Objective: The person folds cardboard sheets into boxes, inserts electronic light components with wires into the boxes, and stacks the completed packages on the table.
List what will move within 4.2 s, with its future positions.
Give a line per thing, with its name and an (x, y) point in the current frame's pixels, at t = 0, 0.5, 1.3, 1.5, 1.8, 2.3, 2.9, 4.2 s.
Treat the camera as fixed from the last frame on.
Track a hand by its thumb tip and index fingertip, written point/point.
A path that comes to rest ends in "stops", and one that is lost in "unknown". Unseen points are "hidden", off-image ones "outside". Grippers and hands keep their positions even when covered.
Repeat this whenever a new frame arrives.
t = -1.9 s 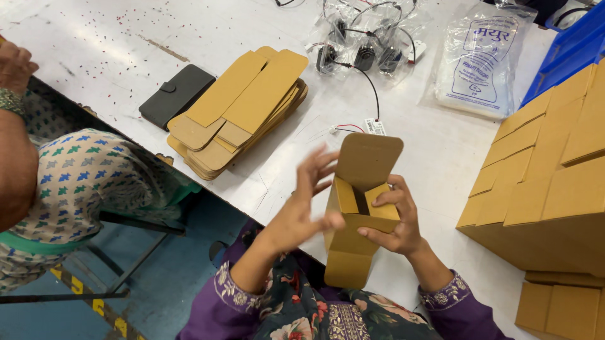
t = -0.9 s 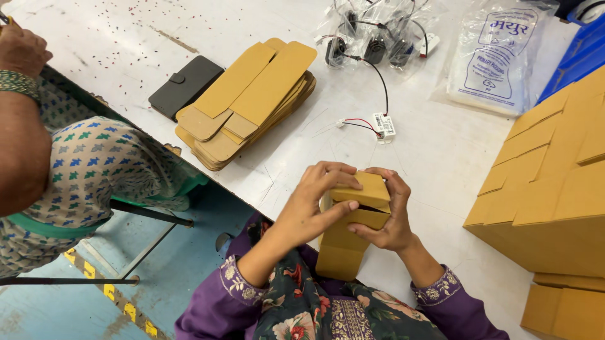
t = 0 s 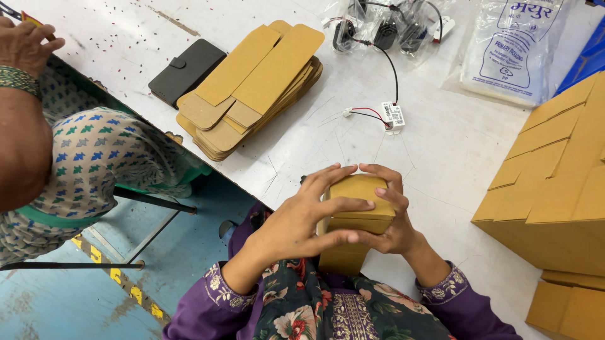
small brown cardboard box: (355, 219) (355, 210) (356, 202) (358, 210) (325, 179) (306, 164) (338, 147) (350, 148)
bagged black LED light with wires: (343, 35) (343, 35) (343, 35) (343, 35) (343, 35) (337, 27) (385, 76) (341, 158)
left hand: (355, 240)/(368, 207) (344, 245)/(349, 188) (335, 231)/(366, 218) (345, 230)/(367, 214) (330, 201)/(307, 156) (320, 187)/(286, 159) (349, 175)/(316, 140) (357, 176)/(328, 137)
right hand: (349, 235)/(377, 192) (350, 226)/(381, 200) (355, 159)/(350, 153) (344, 166)/(335, 166) (341, 133)/(338, 125) (338, 67)/(333, 13) (443, 31)/(446, 23) (370, 242)/(360, 223)

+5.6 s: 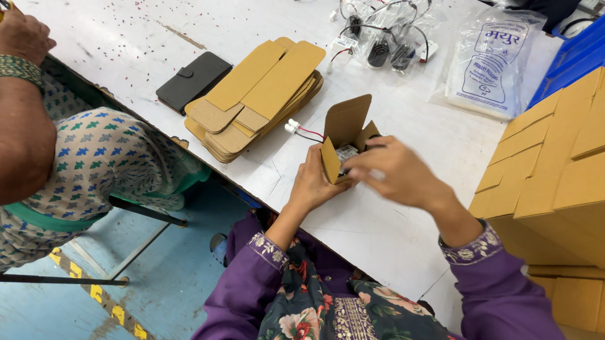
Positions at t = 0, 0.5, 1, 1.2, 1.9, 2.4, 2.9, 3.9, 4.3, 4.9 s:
small brown cardboard box: (348, 154) (347, 161) (344, 160) (348, 157) (340, 157) (340, 159) (336, 162) (339, 168) (341, 175) (340, 177)
bagged black LED light with wires: (347, 159) (352, 154) (355, 148) (358, 149) (362, 148) (352, 153) (342, 159) hidden hidden hidden
left hand: (353, 186)/(327, 145) (343, 135)/(345, 118) (372, 126)/(373, 119) (353, 144)/(361, 134) (360, 162)/(361, 138) (352, 152)/(349, 152) (336, 151)/(334, 147) (328, 161)/(328, 145) (328, 189)/(328, 160) (337, 190)/(335, 162)
right hand: (355, 177)/(350, 169) (381, 153)/(383, 139) (384, 142)/(382, 131) (380, 154)/(382, 123) (366, 158)/(372, 122) (367, 150)/(367, 126) (354, 151)/(351, 133) (350, 160)/(353, 139) (358, 194)/(351, 167) (351, 185)/(346, 177)

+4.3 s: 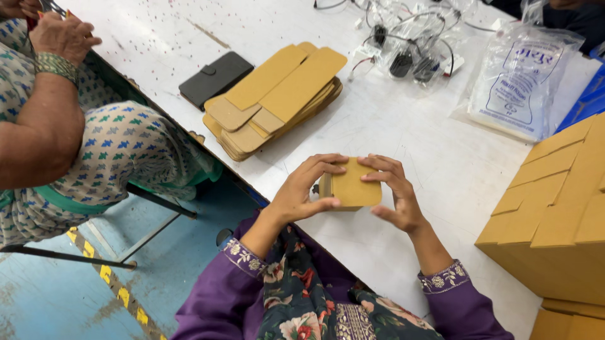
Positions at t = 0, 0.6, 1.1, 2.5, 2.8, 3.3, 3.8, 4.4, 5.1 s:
small brown cardboard box: (278, 92) (278, 92) (278, 92) (278, 92) (278, 92) (286, 84) (365, 151) (377, 195) (367, 229)
left hand: (338, 199)/(340, 171) (346, 201)/(347, 173) (351, 213)/(355, 197) outside/(602, 94) (374, 101)/(358, 61) (279, 108)/(255, 67) (340, 168)/(325, 142) (359, 183)/(347, 161) (345, 234)/(337, 222)
right hand: (368, 207)/(362, 179) (361, 197)/(356, 189) (350, 210)/(350, 195) (425, 270)/(427, 260) (423, 270)/(421, 264) (377, 249)/(373, 240) (392, 146)/(395, 127) (362, 184)/(350, 178) (367, 237)/(374, 206)

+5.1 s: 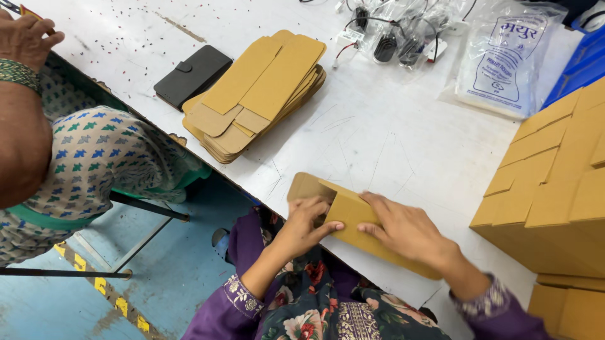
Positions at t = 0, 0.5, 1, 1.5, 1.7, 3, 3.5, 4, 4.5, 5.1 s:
small brown cardboard box: (364, 222) (363, 209) (370, 214) (377, 200) (376, 202) (366, 208) (370, 207) (360, 210) (326, 151) (335, 157)
bagged black LED light with wires: (385, 48) (385, 48) (385, 48) (385, 48) (385, 48) (385, 48) (385, 48) (385, 48) (385, 48) (400, 79)
bagged black LED light with wires: (410, 52) (410, 52) (410, 52) (410, 52) (410, 52) (410, 52) (410, 52) (410, 52) (410, 52) (396, 79)
left hand: (342, 229)/(333, 217) (333, 213)/(324, 177) (359, 230)/(354, 181) (363, 211)/(361, 154) (374, 178)/(385, 177) (368, 251)/(390, 210) (352, 242)/(361, 190) (338, 222)/(367, 203) (338, 184)/(309, 146) (342, 187)/(316, 150)
right hand: (364, 230)/(369, 198) (359, 220)/(361, 157) (369, 228)/(396, 179) (370, 222)/(401, 193) (365, 217)/(386, 178) (355, 230)/(393, 175) (367, 215)/(386, 189) (351, 163)/(340, 173) (388, 45)/outside (378, 80)/(385, 65)

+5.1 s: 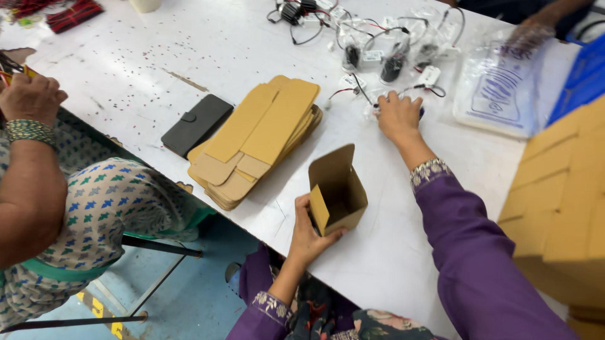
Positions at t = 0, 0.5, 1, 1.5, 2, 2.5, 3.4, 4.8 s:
small brown cardboard box: (337, 200) (336, 205) (333, 204) (340, 209) (337, 220) (343, 228) stops
bagged black LED light with wires: (397, 113) (398, 164) (443, 110) (434, 111) (414, 115) (339, 226) (347, 239) (344, 230)
bagged black LED light with wires: (392, 114) (380, 145) (377, 151) (409, 204) (404, 237) stops
left hand: (347, 231)/(318, 195) (342, 235)/(314, 198) (341, 234)/(312, 198) (348, 240)/(317, 202) (342, 244)/(289, 196) (319, 216)/(312, 187) (329, 224)/(320, 202) (331, 223)/(322, 201)
right hand: (375, 115)/(380, 100) (377, 185)/(406, 134) (453, 97)/(439, 91) (447, 97)/(433, 93) (458, 96)/(439, 86) (370, 235)/(370, 216) (379, 217)/(378, 180) (349, 224)/(352, 213)

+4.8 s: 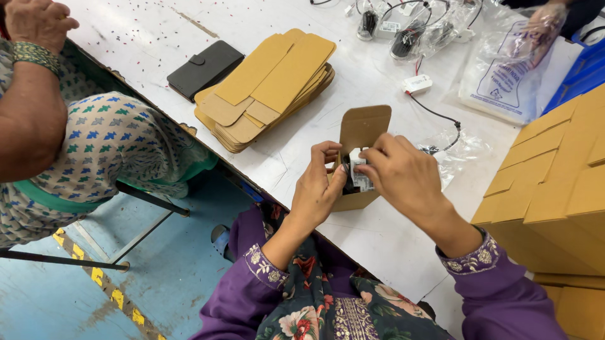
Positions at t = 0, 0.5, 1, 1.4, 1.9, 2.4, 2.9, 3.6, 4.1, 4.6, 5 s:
small brown cardboard box: (356, 178) (356, 177) (359, 173) (362, 180) (375, 178) (369, 170) (359, 183) (350, 186) (359, 187) (358, 186) (356, 183)
bagged black LED light with wires: (355, 174) (356, 175) (358, 175) (362, 178) (374, 179) (368, 180) (362, 180) (346, 179) hidden hidden hidden
left hand: (344, 166)/(337, 146) (348, 164)/(346, 149) (349, 163)/(346, 147) (350, 164)/(350, 150) (375, 197)/(372, 166) (378, 194)/(380, 172) (361, 166)/(363, 158) (335, 156)/(331, 125) (346, 178)/(351, 167) (352, 210)/(349, 188) (353, 204)/(344, 166)
right hand: (361, 169)/(366, 158) (376, 170)/(370, 166) (378, 171)/(368, 160) (379, 166)/(380, 161) (424, 196)/(411, 169) (391, 201)/(393, 200) (368, 178)/(388, 156) (349, 208)/(358, 182) (356, 210)/(370, 177) (366, 213)/(383, 168) (368, 196)/(368, 185)

